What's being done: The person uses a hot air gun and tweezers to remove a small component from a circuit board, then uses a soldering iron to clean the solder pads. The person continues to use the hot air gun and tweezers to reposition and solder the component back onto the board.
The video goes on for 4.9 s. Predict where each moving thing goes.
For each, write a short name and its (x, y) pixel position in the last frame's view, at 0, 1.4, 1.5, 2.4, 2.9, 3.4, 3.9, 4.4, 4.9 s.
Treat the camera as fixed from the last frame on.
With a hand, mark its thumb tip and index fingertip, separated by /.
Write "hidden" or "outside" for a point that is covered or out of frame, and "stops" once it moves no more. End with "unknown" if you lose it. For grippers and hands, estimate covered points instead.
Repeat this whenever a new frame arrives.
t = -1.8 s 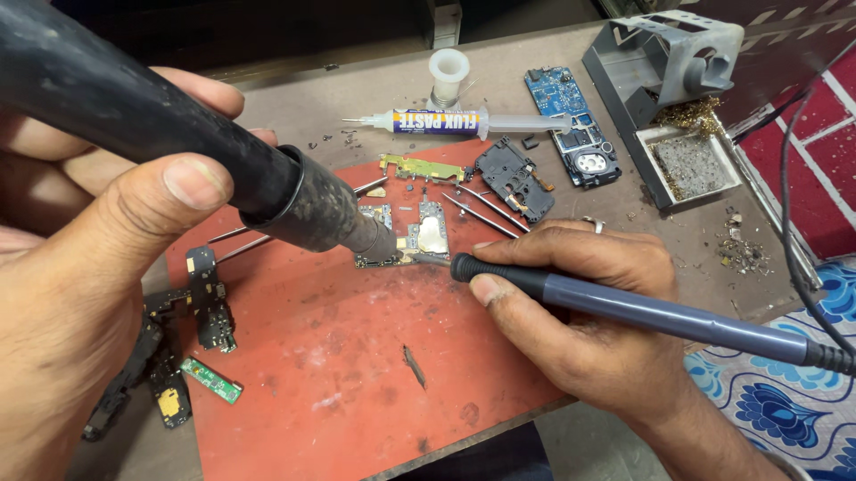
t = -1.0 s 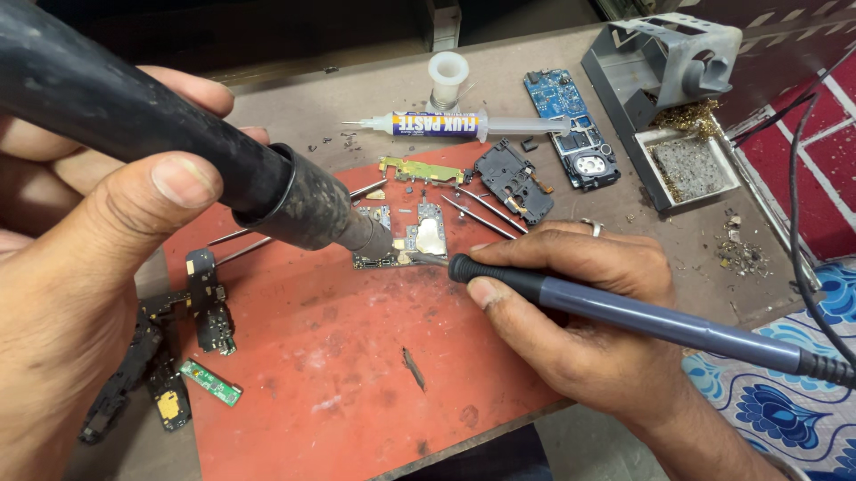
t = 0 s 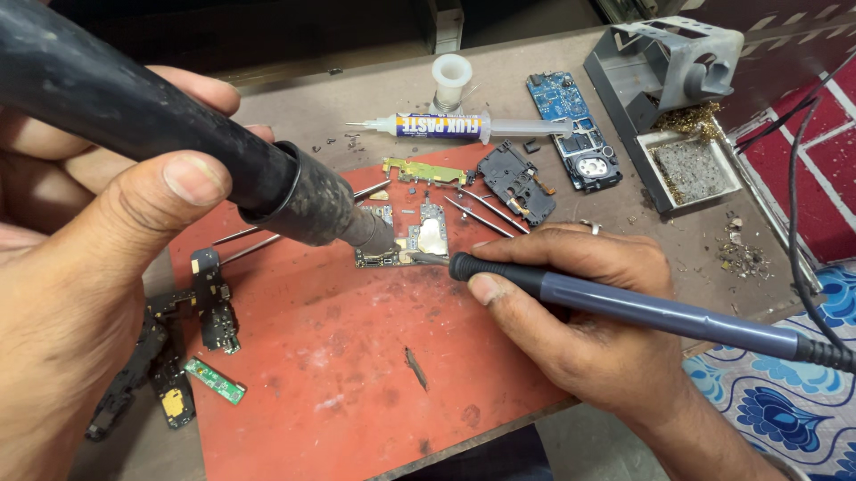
blue soldering iron: (622, 306) (621, 308) (620, 307) (622, 314) (618, 312) (620, 252) stops
right hand: (485, 284)/(479, 251) (486, 285)/(484, 253) (485, 285)/(483, 253) (485, 286)/(481, 255) (478, 278)/(475, 244) (477, 255)/(471, 225) (472, 264)/(465, 238) (476, 258)/(469, 232) (474, 258)/(468, 231)

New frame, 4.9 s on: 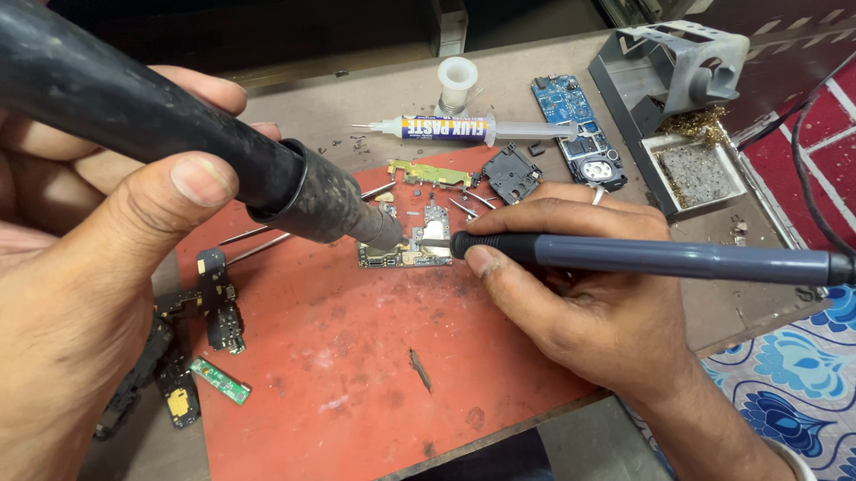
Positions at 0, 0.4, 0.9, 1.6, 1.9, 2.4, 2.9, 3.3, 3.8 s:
blue soldering iron: (625, 255) (636, 276) (628, 292) (631, 285) (633, 286) (631, 299) (631, 298) (632, 293) (633, 289)
left hand: (227, 156)/(214, 105) (231, 161)/(216, 110) (223, 154)/(208, 102) (216, 156)/(195, 102) (222, 162)/(202, 104) (226, 161)/(211, 109) (228, 163)/(211, 103) (220, 164)/(208, 114) (225, 175)/(222, 118)
right hand: (479, 258)/(473, 230) (495, 267)/(489, 224) (490, 275)/(490, 258) (495, 269)/(491, 253) (496, 271)/(491, 251) (493, 287)/(488, 264) (492, 288)/(487, 265) (493, 282)/(487, 263) (493, 278)/(487, 259)

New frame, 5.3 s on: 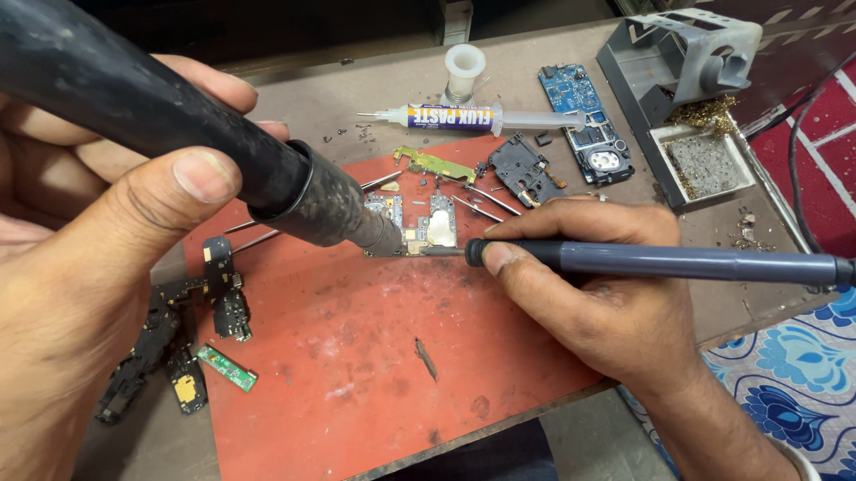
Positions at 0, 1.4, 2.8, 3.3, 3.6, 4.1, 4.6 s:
left hand: (231, 155)/(222, 96) (231, 155)/(224, 99) (228, 157)/(212, 102) (222, 157)/(207, 102) (225, 148)/(202, 96) (235, 157)/(212, 100) (234, 153)/(208, 91)

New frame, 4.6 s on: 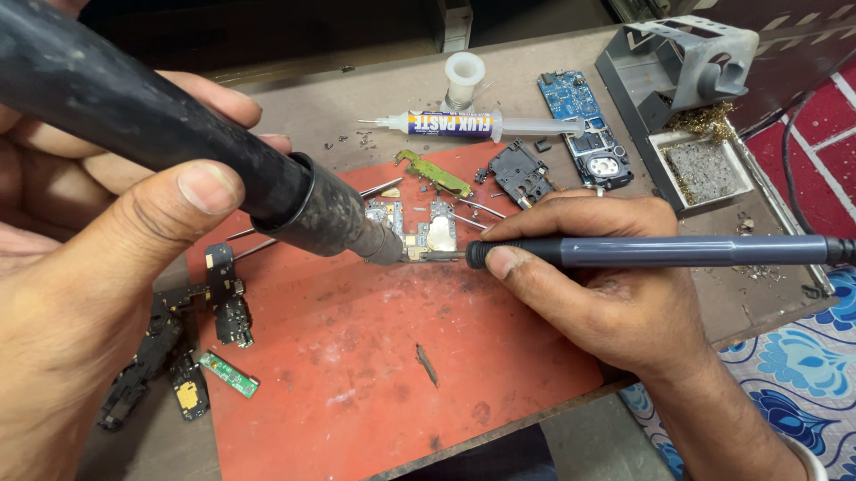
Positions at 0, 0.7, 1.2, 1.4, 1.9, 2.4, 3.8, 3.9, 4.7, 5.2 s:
left hand: (235, 162)/(210, 102) (224, 154)/(185, 83) (226, 161)/(197, 102) (224, 159)/(198, 104) (227, 160)/(201, 104) (230, 162)/(210, 102) (230, 160)/(210, 100) (233, 166)/(209, 103) (223, 164)/(160, 40) (225, 166)/(189, 82)

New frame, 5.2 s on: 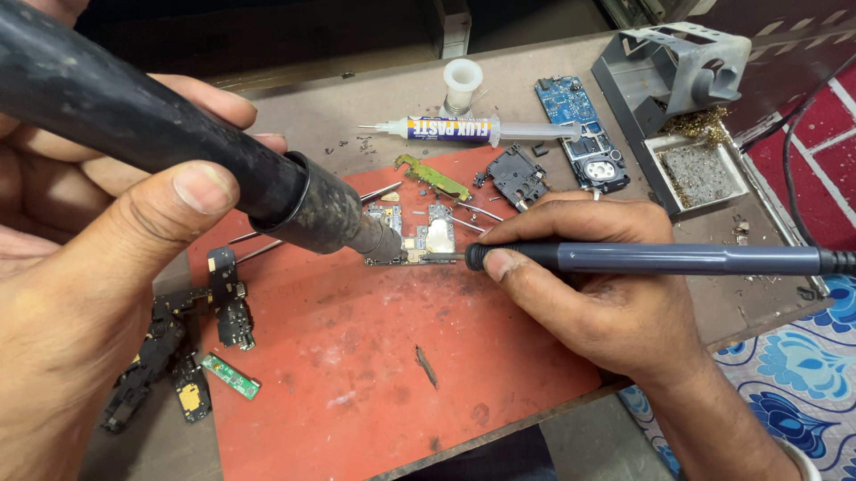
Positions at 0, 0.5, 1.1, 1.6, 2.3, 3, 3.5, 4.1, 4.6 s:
black hot air gun: (209, 147) (211, 148) (206, 146) (206, 145) (210, 146) (384, 65) (530, 19) (470, 32) (387, 57)
blue soldering iron: (639, 258) (638, 260) (619, 348) (628, 327) (686, 272) outside outside outside outside
left hand: (227, 168)/(192, 86) (230, 167)/(181, 60) (222, 172)/(178, 70) (223, 166)/(182, 74) (211, 175)/outside (366, 26)/outside outside outside (360, 34)/(357, 31)
right hand: (500, 261)/(491, 243) (498, 263)/(488, 243) (482, 296)/(482, 274) (489, 284)/(486, 261) (538, 257)/(552, 231) outside (839, 74)/(854, 78) (731, 92)/(764, 79) (654, 206)/(670, 190)

